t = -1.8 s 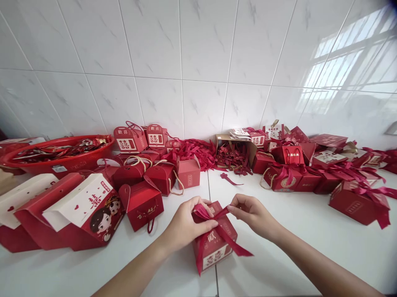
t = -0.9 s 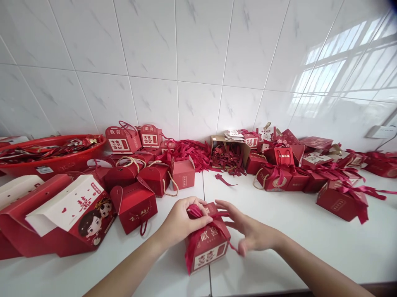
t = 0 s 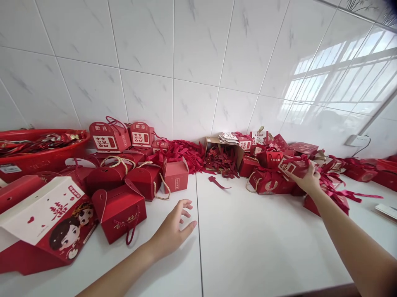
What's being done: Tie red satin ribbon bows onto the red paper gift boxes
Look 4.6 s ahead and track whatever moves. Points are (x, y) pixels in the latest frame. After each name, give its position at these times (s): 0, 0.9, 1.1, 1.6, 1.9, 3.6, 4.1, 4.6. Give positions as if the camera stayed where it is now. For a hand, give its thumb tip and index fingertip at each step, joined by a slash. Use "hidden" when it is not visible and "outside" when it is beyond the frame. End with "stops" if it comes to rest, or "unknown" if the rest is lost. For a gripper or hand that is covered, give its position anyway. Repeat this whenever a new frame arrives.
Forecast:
red satin ribbon: hidden hidden hidden hidden (198, 162) (170, 184) (229, 185) (230, 186)
left hand: (194, 220)/(192, 206) (195, 235)/(200, 209) (192, 218)/(193, 197) (193, 213)/(194, 198) (193, 186)/(196, 179) unknown
right hand: (285, 169)/(309, 157) (222, 182)/(224, 173) (221, 180)/(223, 169) (192, 172)/(194, 168) (199, 160)/(198, 163) (236, 183)/(245, 189) unknown

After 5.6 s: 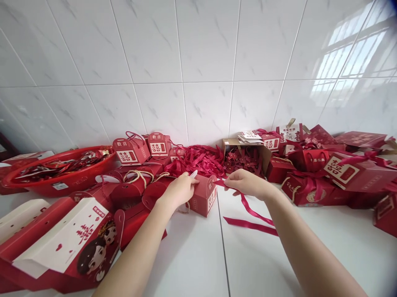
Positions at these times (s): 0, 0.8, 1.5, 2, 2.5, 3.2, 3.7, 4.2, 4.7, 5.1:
small red gift box with rounded flaps: (203, 195) (205, 198) (203, 199) (203, 201) (210, 203) (212, 206) (210, 202) (214, 202) (215, 203) (219, 207)
red satin ribbon: (251, 210) (242, 209) (241, 211) (241, 212) (247, 209) (241, 208) (239, 201) (233, 195) (241, 221) (241, 220)
left hand: (193, 185)/(200, 183) (200, 185)/(208, 186) (192, 185)/(202, 177) (192, 185)/(199, 174) (199, 187)/(203, 176) (212, 181)/(215, 185) (202, 178)/(194, 173) (211, 184)/(203, 190) (207, 183)/(204, 181) (207, 189)/(210, 184)
right hand: (223, 185)/(233, 192) (220, 184)/(226, 191) (214, 186)/(219, 194) (216, 187)/(218, 194) (225, 187)/(230, 192) (221, 181)/(227, 185) (230, 162)/(228, 171) (247, 155)/(241, 163) (215, 175)/(216, 182) (212, 183)/(213, 190)

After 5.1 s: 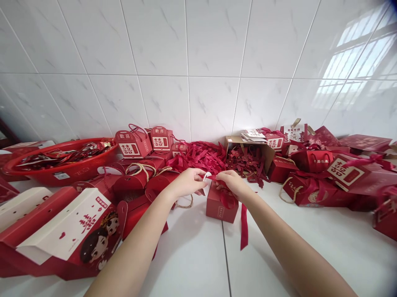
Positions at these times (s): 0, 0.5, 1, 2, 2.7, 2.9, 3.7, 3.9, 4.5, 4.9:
small red gift box with rounded flaps: (222, 202) (224, 204) (224, 202) (224, 201) (223, 201) (224, 201) (222, 221) (225, 221) (255, 239) (246, 232)
red satin ribbon: (243, 215) (243, 215) (224, 183) (232, 189) (235, 187) (236, 188) (237, 185) (241, 186) (266, 197) (264, 198)
left hand: (211, 184)/(213, 179) (211, 178)/(209, 184) (175, 165)/(175, 163) (208, 188)/(202, 191) (207, 199)/(209, 190) (210, 196)/(205, 196) (205, 154)/(211, 159) (190, 141)/(204, 151) (210, 164)/(208, 155) (211, 161)/(207, 158)
right hand: (215, 179)/(216, 185) (213, 182)/(217, 190) (235, 159)/(236, 162) (237, 190)/(249, 195) (242, 194)/(244, 198) (248, 193)/(255, 201) (278, 160)/(268, 156) (273, 161)/(270, 150) (303, 151)/(304, 144) (308, 152)/(313, 150)

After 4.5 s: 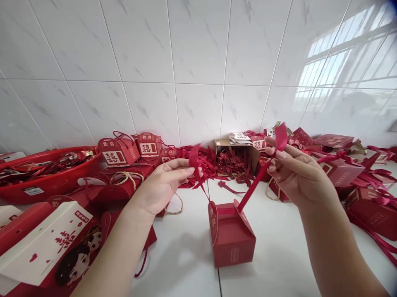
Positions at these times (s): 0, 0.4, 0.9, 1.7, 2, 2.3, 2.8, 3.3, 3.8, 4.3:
small red gift box with rounded flaps: (231, 235) (221, 229) (222, 230) (220, 242) (225, 240) (223, 236) (224, 231) (221, 231) (221, 237) (222, 237)
red satin ribbon: (246, 196) (243, 198) (243, 198) (242, 208) (245, 204) (243, 202) (234, 177) (223, 210) (228, 212) (221, 216)
left hand: (195, 169)/(193, 161) (194, 166)/(192, 164) (184, 159)/(182, 157) (197, 166)/(196, 161) (188, 161)/(186, 156) (185, 157)/(185, 154) (221, 181)/(212, 176) (212, 179)/(209, 172) (209, 175)/(211, 170) (148, 214)/(163, 218)
right hand: (275, 153)/(276, 146) (278, 153)/(282, 151) (275, 155)/(275, 157) (267, 158)/(264, 161) (275, 154)/(272, 157) (274, 151)/(270, 155) (232, 178)/(226, 180) (230, 187)/(219, 185) (233, 183)/(221, 178) (284, 215)/(290, 223)

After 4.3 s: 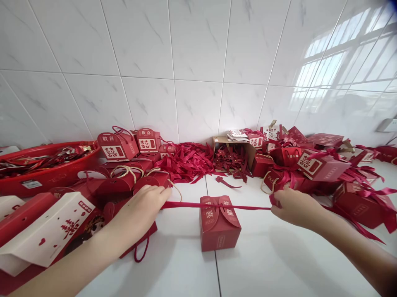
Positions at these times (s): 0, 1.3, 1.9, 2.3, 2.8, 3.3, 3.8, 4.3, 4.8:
small red gift box with rounded flaps: (219, 224) (221, 226) (224, 228) (226, 232) (225, 230) (223, 229) stops
red satin ribbon: (218, 206) (220, 210) (226, 210) (236, 205) (225, 202) (220, 205) stops
left hand: (149, 204)/(164, 208) (214, 213)/(206, 215) (217, 212)/(207, 204) (219, 200)/(220, 199) (214, 200)/(210, 201) (214, 202)/(204, 211) (235, 183)/(232, 194) (220, 200)/(218, 204) (217, 206)/(213, 208)
right hand: (276, 206)/(281, 212) (239, 211)/(250, 215) (251, 206)/(257, 218) (247, 210)/(245, 214) (227, 202)/(225, 209) (225, 205)/(223, 212) (222, 207)/(222, 212) (221, 198)/(227, 216) (223, 199)/(225, 200)

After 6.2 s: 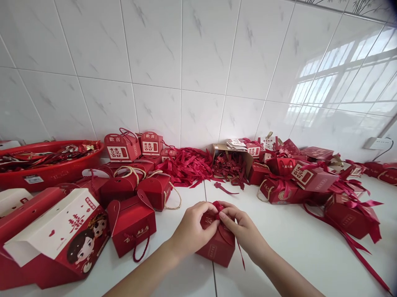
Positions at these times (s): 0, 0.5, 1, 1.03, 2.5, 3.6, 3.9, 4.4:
red satin ribbon: (218, 209) (218, 220) (220, 224) (220, 224) (219, 223) (218, 224) (218, 223) (219, 220)
left hand: (217, 218)/(220, 216) (210, 217)/(215, 218) (210, 220)/(215, 222) (209, 220)/(215, 222) (212, 217)/(209, 219) (218, 217)/(214, 221) (219, 221)/(217, 220) (221, 218)/(216, 219)
right hand: (219, 210)/(217, 222) (232, 221)/(227, 214) (217, 209)/(222, 213) (216, 211)/(223, 213) (227, 222)/(212, 233) (226, 214)/(230, 212) (231, 207)/(238, 206) (228, 210)/(228, 210)

